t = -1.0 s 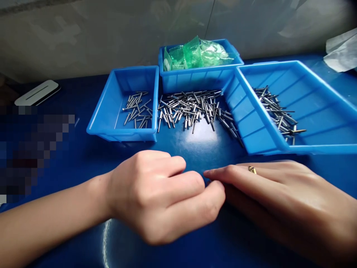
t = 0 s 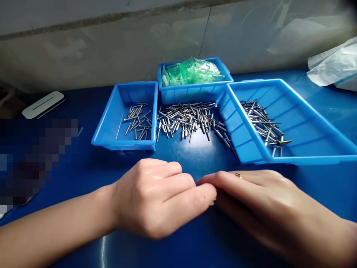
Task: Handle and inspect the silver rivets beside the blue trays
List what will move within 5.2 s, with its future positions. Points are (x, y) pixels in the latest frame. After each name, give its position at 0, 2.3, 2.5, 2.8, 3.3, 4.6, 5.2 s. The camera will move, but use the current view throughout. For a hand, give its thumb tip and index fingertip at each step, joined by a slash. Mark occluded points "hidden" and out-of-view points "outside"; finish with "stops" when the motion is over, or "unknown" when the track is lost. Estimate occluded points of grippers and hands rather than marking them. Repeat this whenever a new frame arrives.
silver blind rivet: (191, 133) hidden (192, 156) (191, 164) (199, 173) (202, 185) (202, 177)
left hand: (201, 192)/(206, 188) (196, 192)/(205, 197) (191, 180)/(204, 176) (180, 162)/(190, 158) (184, 165)/(179, 174) (200, 181)/(181, 184) (197, 175)/(171, 189)

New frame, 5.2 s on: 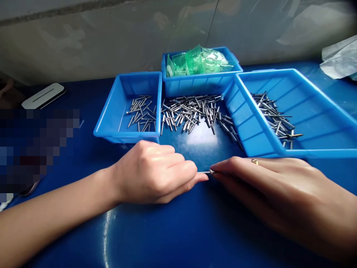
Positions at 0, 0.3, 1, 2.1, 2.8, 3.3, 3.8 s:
silver blind rivet: (208, 172) (210, 173) (209, 178) (206, 173) (208, 172) (211, 183) (210, 181)
left hand: (204, 168)/(176, 183) (202, 170)/(177, 185) (201, 174)/(199, 176) (197, 166)/(184, 178) (200, 169)/(180, 180) (206, 176)/(203, 182) (194, 174)/(187, 191)
right hand: (225, 168)/(228, 195) (230, 171)/(228, 195) (225, 177)/(214, 194) (231, 175)/(227, 194) (236, 174)/(233, 195) (233, 176)/(221, 198) (225, 183)/(221, 196)

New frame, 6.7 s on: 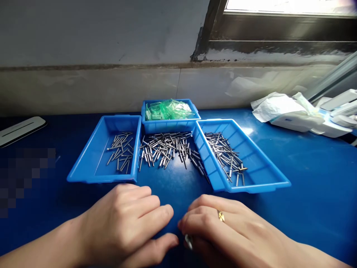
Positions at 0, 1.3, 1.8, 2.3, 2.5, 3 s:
silver blind rivet: (189, 241) (179, 216) (180, 210) stops
left hand: (172, 216)/(159, 230) (166, 211)/(154, 227) (168, 209)/(156, 221) (172, 210)/(160, 213) (172, 232)/(184, 219) (168, 206)/(158, 215)
right hand: (189, 229)/(186, 243) (188, 213)/(201, 233) (190, 214)/(200, 235) (193, 215)/(202, 238) (193, 217)/(200, 241) (194, 216)/(203, 231)

